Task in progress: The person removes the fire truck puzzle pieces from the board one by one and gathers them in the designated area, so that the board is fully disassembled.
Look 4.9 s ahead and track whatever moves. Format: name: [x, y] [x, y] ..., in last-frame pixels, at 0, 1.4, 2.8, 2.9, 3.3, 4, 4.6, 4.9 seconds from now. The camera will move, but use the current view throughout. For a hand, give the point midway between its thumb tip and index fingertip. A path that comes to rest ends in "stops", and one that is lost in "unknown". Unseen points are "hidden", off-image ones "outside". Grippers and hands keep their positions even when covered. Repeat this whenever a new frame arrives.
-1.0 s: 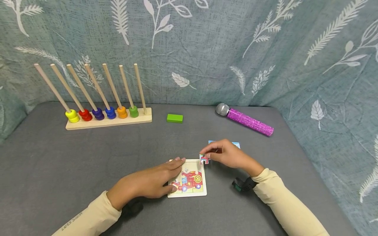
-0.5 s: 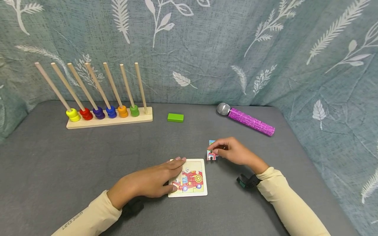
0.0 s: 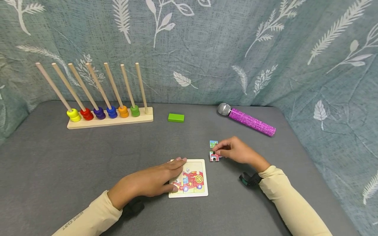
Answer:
right hand: [207, 151] [201, 155] [185, 166] [185, 167] [184, 168] [182, 168] stops

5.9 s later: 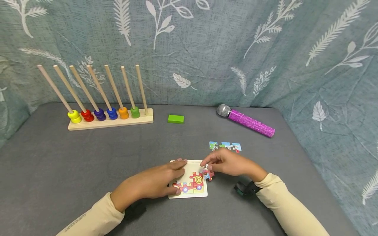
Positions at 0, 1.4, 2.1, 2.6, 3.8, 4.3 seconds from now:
red puzzle piece with blue window: [207, 173] [226, 160] [226, 157] [226, 161] stops
right hand: [197, 165] [216, 152] [218, 150] [215, 149] [193, 165] [189, 167]

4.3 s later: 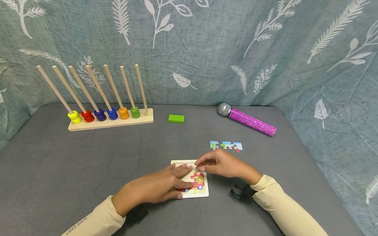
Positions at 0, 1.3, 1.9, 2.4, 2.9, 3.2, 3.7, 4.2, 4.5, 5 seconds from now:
red puzzle piece with yellow hose reel: [200, 178] [200, 179] [202, 172] [212, 163] [217, 160] [220, 158] [225, 156] [234, 156] [237, 157] [238, 158]
right hand: [190, 166] [190, 172] [194, 165] [204, 157] [207, 155] [210, 153] [216, 150] [224, 150] [228, 151] [229, 151]

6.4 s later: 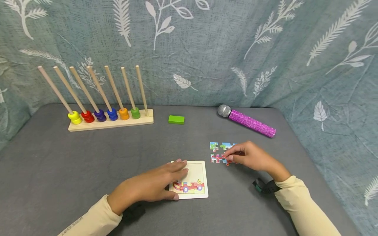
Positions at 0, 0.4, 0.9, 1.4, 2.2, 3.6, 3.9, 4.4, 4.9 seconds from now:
right hand: [218, 156] [210, 161] [201, 168] [188, 176] [177, 176] [174, 178] [174, 178] [171, 181] [171, 184]

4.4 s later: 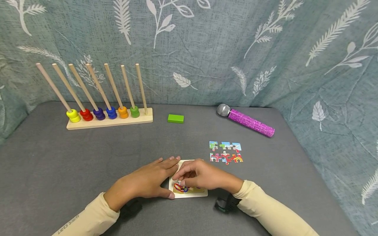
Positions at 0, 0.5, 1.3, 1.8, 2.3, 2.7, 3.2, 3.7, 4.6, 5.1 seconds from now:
yellow corner puzzle piece with red bumper: [178, 187] [178, 188] [182, 184] [188, 183] [200, 171] [212, 163] [215, 165] [216, 170] stops
right hand: [170, 180] [171, 183] [173, 176] [181, 174] [191, 164] [203, 157] [206, 159] [207, 164] [209, 160] [199, 165]

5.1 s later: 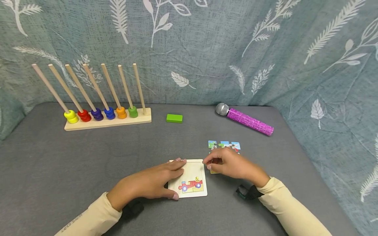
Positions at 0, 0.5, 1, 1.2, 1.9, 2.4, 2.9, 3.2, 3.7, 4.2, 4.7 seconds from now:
puzzle piece with blue truck wheel: [186, 187] [186, 187] [186, 187] [186, 187] [186, 187] [186, 187] [187, 189] [188, 187] [198, 183] [208, 178] [219, 174]
right hand: [198, 164] [190, 174] [185, 179] [185, 180] [183, 181] [180, 181] [180, 184] [181, 181] [190, 177] [201, 172] [209, 167]

